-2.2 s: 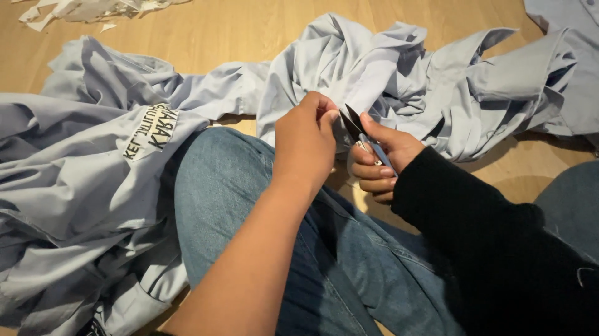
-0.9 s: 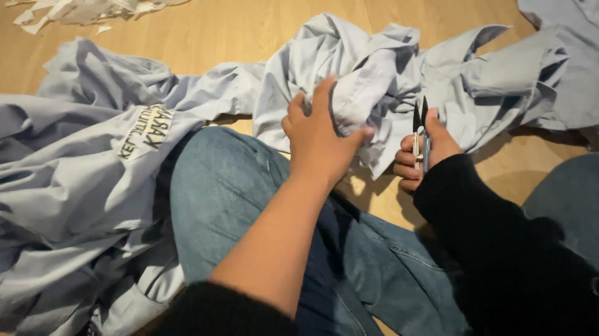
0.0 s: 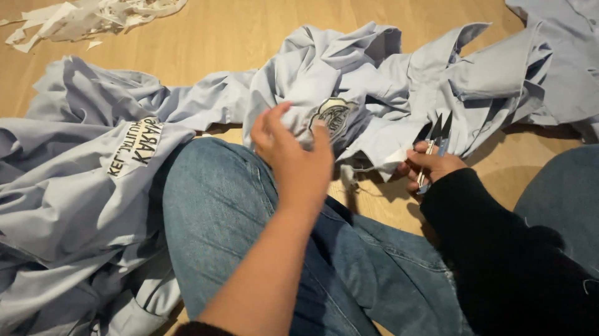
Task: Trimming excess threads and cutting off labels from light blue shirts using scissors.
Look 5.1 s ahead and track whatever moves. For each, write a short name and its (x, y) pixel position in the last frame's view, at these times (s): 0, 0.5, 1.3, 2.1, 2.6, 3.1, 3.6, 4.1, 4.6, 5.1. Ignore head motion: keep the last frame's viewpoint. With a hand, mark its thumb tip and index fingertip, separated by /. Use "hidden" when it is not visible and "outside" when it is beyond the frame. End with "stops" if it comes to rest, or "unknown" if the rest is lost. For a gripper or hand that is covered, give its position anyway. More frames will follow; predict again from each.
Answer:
thread snips: (431, 152) (434, 158) (417, 164) (435, 161) (444, 121) (438, 131) (460, 129) (492, 113) (463, 141) (410, 127)
light blue shirt with embroidered patches: (365, 105) (362, 107) (370, 107) (368, 127) (363, 123) (360, 131) (366, 128) (371, 130) (366, 129) (365, 125)
left hand: (318, 124)/(289, 106) (372, 190)/(378, 202) (384, 178)/(368, 132) (351, 165)/(363, 136) (369, 179)/(376, 165) (342, 152)/(298, 122) (373, 176)/(369, 151) (359, 145)/(358, 155) (320, 144)/(335, 133) (405, 196)/(357, 127)
right hand: (406, 152)/(415, 147) (414, 147)/(422, 161) (381, 173)/(392, 169) (409, 188)/(425, 182) (395, 113)/(415, 134) (407, 144)/(418, 142) (427, 139)/(447, 151) (477, 102)/(463, 136) (442, 143)/(448, 163) (387, 128)/(386, 127)

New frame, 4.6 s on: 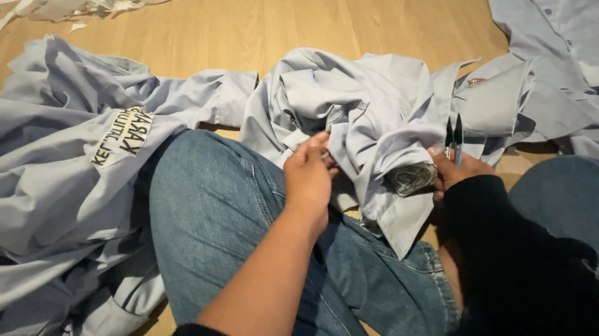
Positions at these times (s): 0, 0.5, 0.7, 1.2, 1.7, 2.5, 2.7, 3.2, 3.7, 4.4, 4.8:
thread snips: (453, 147) (405, 130) (456, 145) (420, 165) (451, 162) (454, 128) (477, 144) (360, 177) (404, 156) (420, 124) (407, 170)
light blue shirt with embroidered patches: (360, 131) (361, 126) (363, 127) (362, 127) (354, 121) (354, 127) (356, 126) (357, 120) (355, 123) (370, 113) (381, 119)
left hand: (315, 142)/(330, 133) (397, 198)/(353, 128) (389, 170)/(321, 122) (346, 152)/(294, 140) (315, 130)/(308, 127) (337, 154)/(309, 142) (338, 178)/(328, 130) (326, 121)/(328, 134) (288, 124)/(277, 105) (352, 134)/(360, 121) (361, 143)/(313, 142)
right hand: (432, 148)/(437, 167) (382, 130)/(381, 129) (441, 150)/(447, 154) (394, 169)/(398, 173) (436, 166)/(424, 163) (425, 131)/(433, 149) (440, 149)/(468, 174) (318, 194)/(340, 195) (384, 164)/(396, 165) (406, 126)/(408, 127) (393, 187)/(380, 187)

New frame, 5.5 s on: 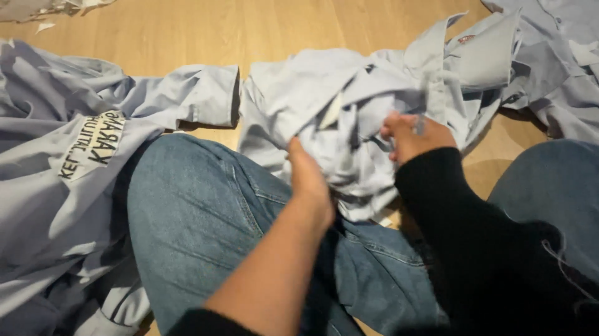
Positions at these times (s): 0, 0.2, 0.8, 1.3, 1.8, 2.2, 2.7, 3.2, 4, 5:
thread snips: (420, 117) (378, 116) (453, 150) (443, 98) (415, 111) (426, 143) (409, 140) (395, 163) (409, 138) (404, 70)
light blue shirt with embroidered patches: (356, 121) (350, 117) (360, 127) (363, 124) (354, 125) (349, 95) (334, 95) (333, 104) (327, 109) (312, 120)
left hand: (321, 136)/(341, 154) (336, 138)/(298, 147) (267, 129)/(264, 120) (352, 178)/(369, 129) (403, 201)/(352, 173) (294, 143)/(271, 107) (356, 139)/(371, 124) (341, 134)/(343, 138) (341, 128)/(348, 138) (373, 190)/(373, 184)
right hand: (391, 120)/(390, 126) (353, 135)/(368, 131) (425, 151)/(432, 156) (403, 109)/(415, 108) (386, 125)/(400, 124) (406, 127)/(411, 133) (373, 146)/(384, 144) (381, 116)/(375, 149) (376, 129)/(385, 138) (373, 95)/(394, 93)

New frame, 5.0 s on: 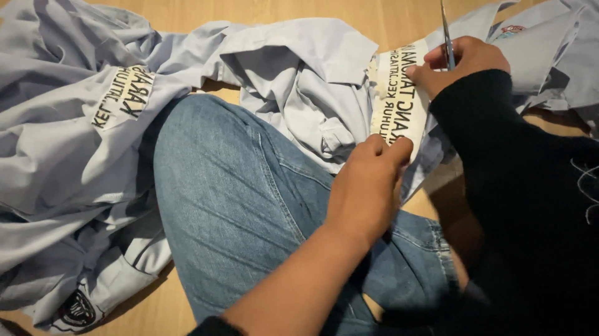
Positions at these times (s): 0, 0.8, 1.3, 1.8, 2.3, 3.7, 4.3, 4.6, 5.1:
thread snips: (448, 47) (476, 94) (460, 91) (428, 65) (431, 53) (456, 122) (472, 114) (420, 164) (443, 111)
light blue shirt with embroidered patches: (342, 93) (358, 86) (356, 88) (353, 95) (358, 92) (370, 83) (366, 84) (368, 82) (368, 79)
left hand: (399, 171)/(400, 165) (423, 145)/(389, 111) (403, 129)/(394, 96) (390, 140)/(391, 117) (395, 109)/(407, 124) (387, 106)/(369, 97) (396, 125)/(393, 130) (393, 104)/(386, 107) (400, 130)/(387, 108)
right hand: (409, 72)/(432, 72) (423, 102)/(437, 92) (445, 107)/(425, 94) (417, 84)/(407, 79) (424, 66)/(411, 59) (417, 119)/(427, 128) (431, 94)/(438, 112) (411, 110)/(402, 136) (418, 111)/(423, 127)

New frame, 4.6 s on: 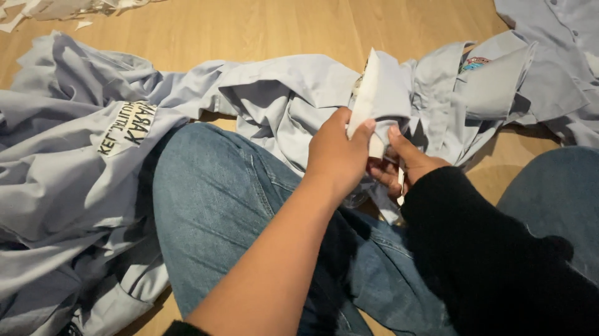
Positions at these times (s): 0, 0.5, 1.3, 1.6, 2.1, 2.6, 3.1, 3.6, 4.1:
thread snips: (402, 177) (417, 127) (395, 175) (387, 181) (381, 176) (382, 172) (380, 169) stops
left hand: (368, 122)/(364, 125) (377, 145)/(365, 127) (358, 144)/(352, 130) (363, 142)/(354, 128) (354, 144)/(352, 141) (362, 153)/(359, 150) (364, 153)/(361, 151) (354, 129)/(346, 126) (351, 126)/(351, 142)
right hand: (387, 128)/(383, 152) (394, 128)/(401, 143) (404, 145)/(381, 198) (392, 153)/(383, 205) (387, 146)/(383, 200) (389, 143)/(386, 195) (388, 141)/(383, 193) (383, 139)/(377, 193) (375, 136)/(378, 190)

